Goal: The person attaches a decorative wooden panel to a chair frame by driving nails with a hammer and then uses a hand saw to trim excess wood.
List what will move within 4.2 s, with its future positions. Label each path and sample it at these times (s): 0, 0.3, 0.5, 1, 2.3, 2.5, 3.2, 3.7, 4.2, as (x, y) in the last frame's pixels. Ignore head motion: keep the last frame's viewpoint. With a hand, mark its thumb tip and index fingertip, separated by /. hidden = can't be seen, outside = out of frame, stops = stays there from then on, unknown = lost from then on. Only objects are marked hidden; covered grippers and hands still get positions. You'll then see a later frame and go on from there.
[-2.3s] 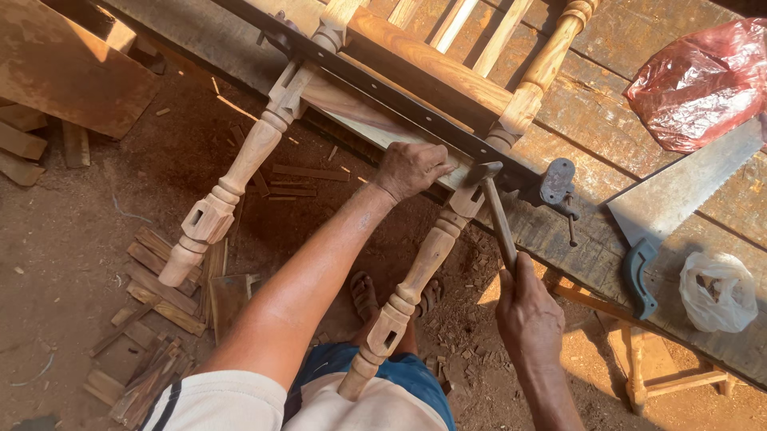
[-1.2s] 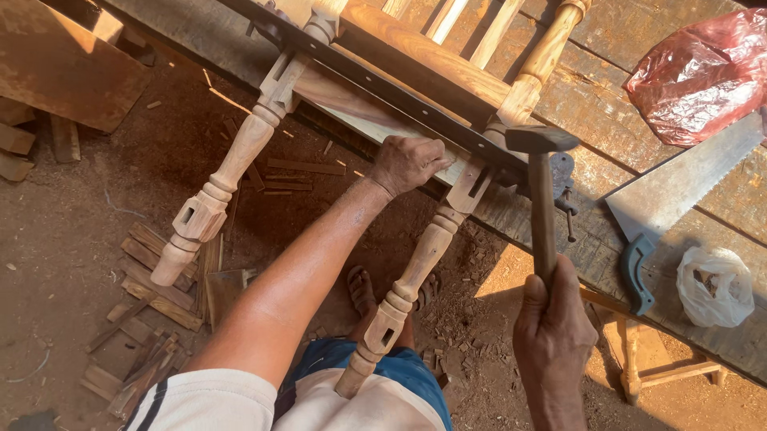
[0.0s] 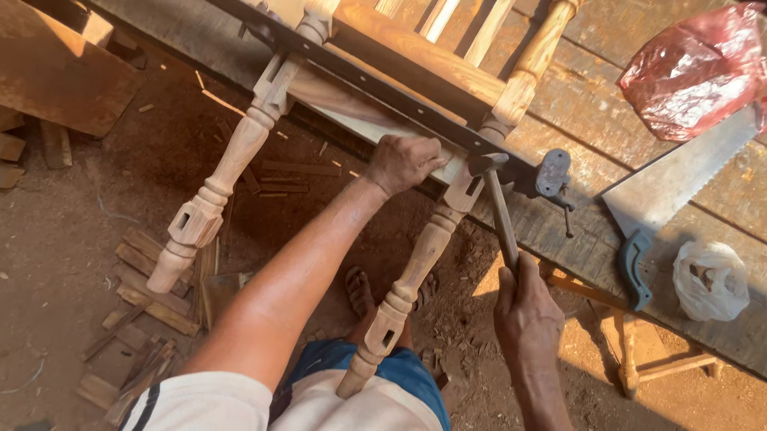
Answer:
hammer with wooden handle: (501, 215) (497, 221) (522, 218) (494, 212) (484, 246) (484, 246) (484, 246) (484, 246) (512, 242)
handful of small nails: hidden hidden hidden hidden (354, 303) (350, 297) (336, 278) hidden hidden
left hand: (447, 164)/(429, 161) (448, 160)/(432, 156) (450, 161)/(432, 159) (449, 166)/(431, 161) (297, 261)/(359, 270) (293, 247)/(351, 271) (349, 262)/(354, 269) (327, 205)/(336, 203) (317, 72)/(322, 71)
right hand: (508, 269)/(518, 263) (502, 267)/(509, 270) (518, 278)/(530, 269) (499, 255)/(508, 261) (405, 316)/(409, 308) (339, 315)/(349, 305) (343, 278)/(353, 276) (433, 234)/(463, 224) (500, 266)/(504, 289)

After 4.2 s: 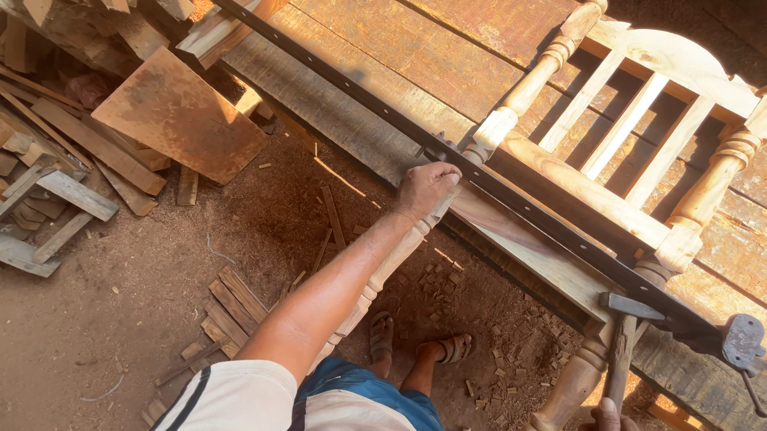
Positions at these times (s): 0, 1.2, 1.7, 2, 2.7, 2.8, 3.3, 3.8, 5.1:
hammer with wooden handle: (620, 362) (499, 224) (492, 221) (493, 214) (518, 199) (498, 215) (496, 225) (495, 220) (507, 214)
handful of small nails: hidden hidden hidden hidden hidden hidden hidden (306, 284) (324, 281)
left hand: (455, 174)/(457, 173) (459, 181)/(456, 179) (459, 181)/(456, 180) (459, 181)/(456, 179) (364, 201)/(362, 211) (353, 214)/(354, 227) (308, 249)/(314, 259) (307, 258)/(310, 265) (324, 256)/(334, 250)
right hand: (607, 388)/(603, 410) (510, 279)/(527, 264) (511, 268)/(526, 256) (511, 271)/(524, 263) (523, 271)/(534, 265) (515, 267)/(525, 263) (517, 275)/(529, 273) (507, 281)/(523, 272) (513, 281)/(525, 272)

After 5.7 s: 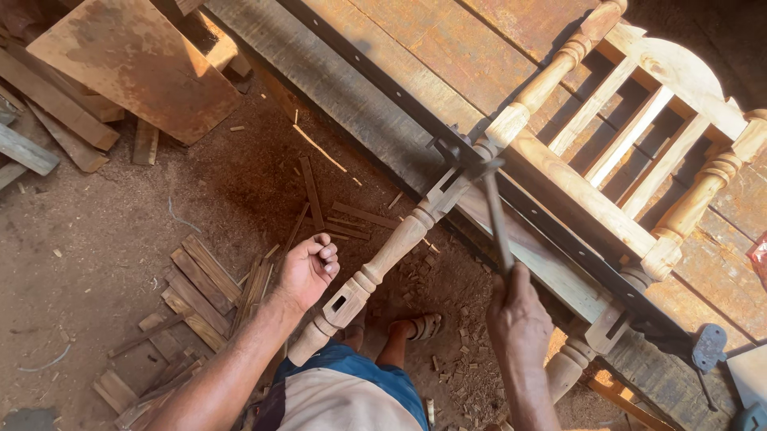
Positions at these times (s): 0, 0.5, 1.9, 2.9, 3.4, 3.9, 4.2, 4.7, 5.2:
hammer with wooden handle: (497, 224) (496, 231) (502, 266) (499, 271) (506, 248) (500, 244) (495, 244) (508, 238) (509, 244)
left hand: (320, 243)/(324, 242) (336, 233)/(346, 231) (406, 227)/(410, 228) (455, 185)/(454, 181) (457, 187)/(454, 182) (458, 192)/(457, 186) (457, 193)/(455, 186) (455, 193)/(454, 188) (425, 191)/(426, 192)
right hand: (506, 272)/(513, 274) (503, 277)/(511, 283) (495, 313)/(504, 321) (492, 326)/(504, 311) (502, 307)/(510, 302) (503, 300)/(514, 305) (503, 295)/(519, 310) stops

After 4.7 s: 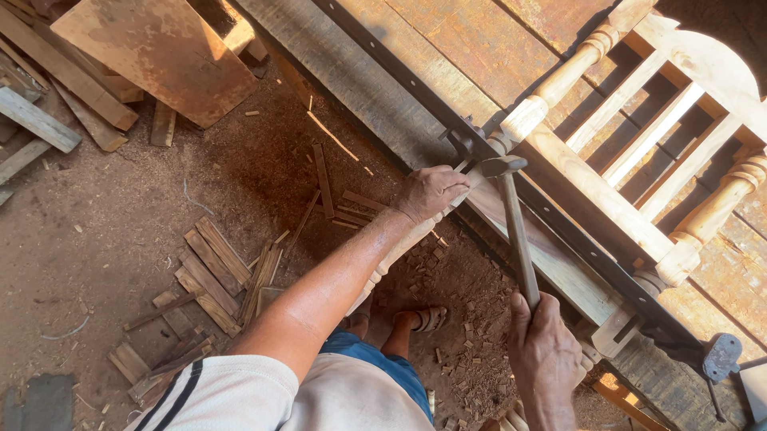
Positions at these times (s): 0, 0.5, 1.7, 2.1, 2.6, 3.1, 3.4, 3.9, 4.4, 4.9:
hammer with wooden handle: (518, 237) (519, 243) (530, 253) (530, 255) (500, 242) (497, 242) (495, 246) (524, 260) (517, 279) (498, 271)
left hand: (466, 187)/(465, 182) (435, 184)/(436, 186) (305, 249)/(312, 245) (307, 244)/(315, 242) (309, 241)/(317, 238) (308, 236)/(316, 232) (306, 233)/(312, 236) (336, 229)/(344, 228) (364, 229)/(376, 225) (414, 192)/(417, 188)
right hand: (518, 300)/(530, 317) (514, 298)/(525, 314) (510, 303)/(517, 314) (510, 306)/(516, 317) (501, 291)/(509, 306) (497, 296)/(504, 316) (501, 296)/(508, 312) (507, 310)/(517, 315) (504, 317)/(509, 331) (489, 315)/(491, 327)

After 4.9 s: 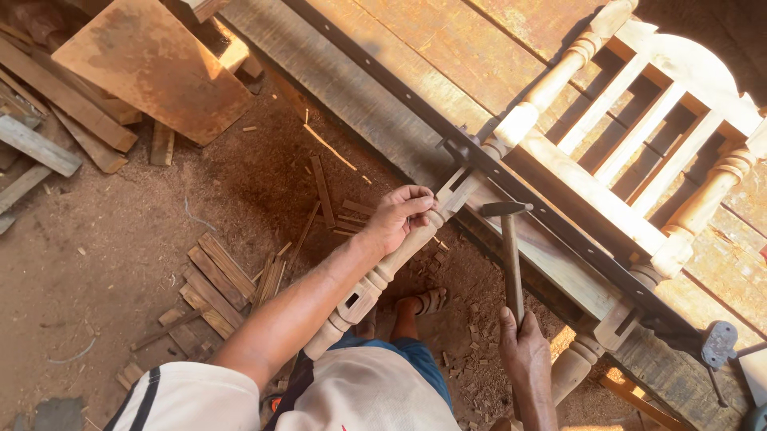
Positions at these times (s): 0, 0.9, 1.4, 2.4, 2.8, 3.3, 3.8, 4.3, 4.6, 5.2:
hammer with wooden handle: (512, 268) (509, 260) (509, 234) (510, 229) (510, 220) (522, 215) (530, 220) (497, 228) (525, 214) (493, 227)
left hand: (427, 198)/(429, 194) (466, 180)/(467, 178) (464, 183)/(465, 179) (463, 181)/(461, 177) (441, 189)/(431, 189) stops
right hand: (507, 311)/(509, 323) (512, 312)/(512, 323) (517, 289)/(528, 295) (520, 276)/(532, 297) (518, 273)/(531, 293) (525, 279)/(535, 296) (524, 282)/(535, 296) (509, 275)/(518, 294) (517, 282)/(527, 297) (501, 273)/(512, 293)

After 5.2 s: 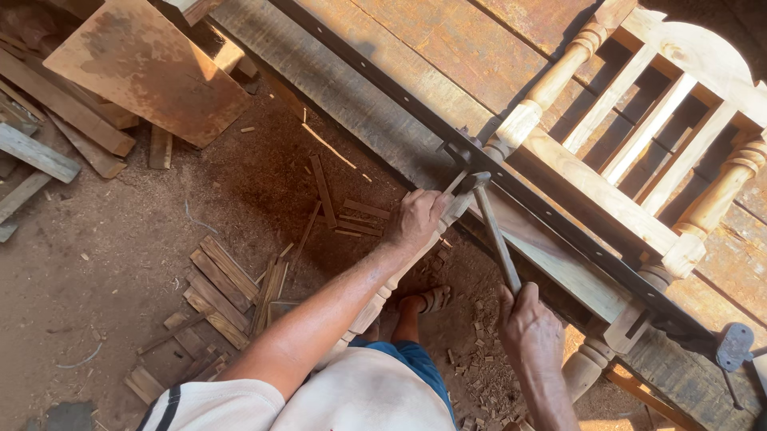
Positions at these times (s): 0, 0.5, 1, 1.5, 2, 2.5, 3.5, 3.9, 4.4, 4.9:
hammer with wooden handle: (496, 238) (500, 247) (508, 241) (512, 272) (509, 232) (503, 227) (504, 237) (508, 229) (548, 330) (543, 413)
handful of small nails: hidden hidden hidden hidden hidden hidden hidden hidden (415, 241) (435, 303)
left hand: (442, 200)/(436, 200) (440, 200)/(434, 199) (437, 203)/(433, 203) (457, 195)/(441, 185) (463, 211)/(439, 197) (450, 224)/(432, 221) (451, 225)/(431, 224) (451, 224)/(431, 223) (395, 201)/(428, 219) (426, 271)/(465, 272)
right hand: (505, 287)/(517, 307) (511, 290)/(520, 311) (510, 299)/(520, 321) (515, 320)/(523, 338) (509, 268)/(517, 238) (504, 260)/(509, 229) (502, 276)/(510, 243) (502, 268)/(510, 236) (539, 363)/(569, 349) outside

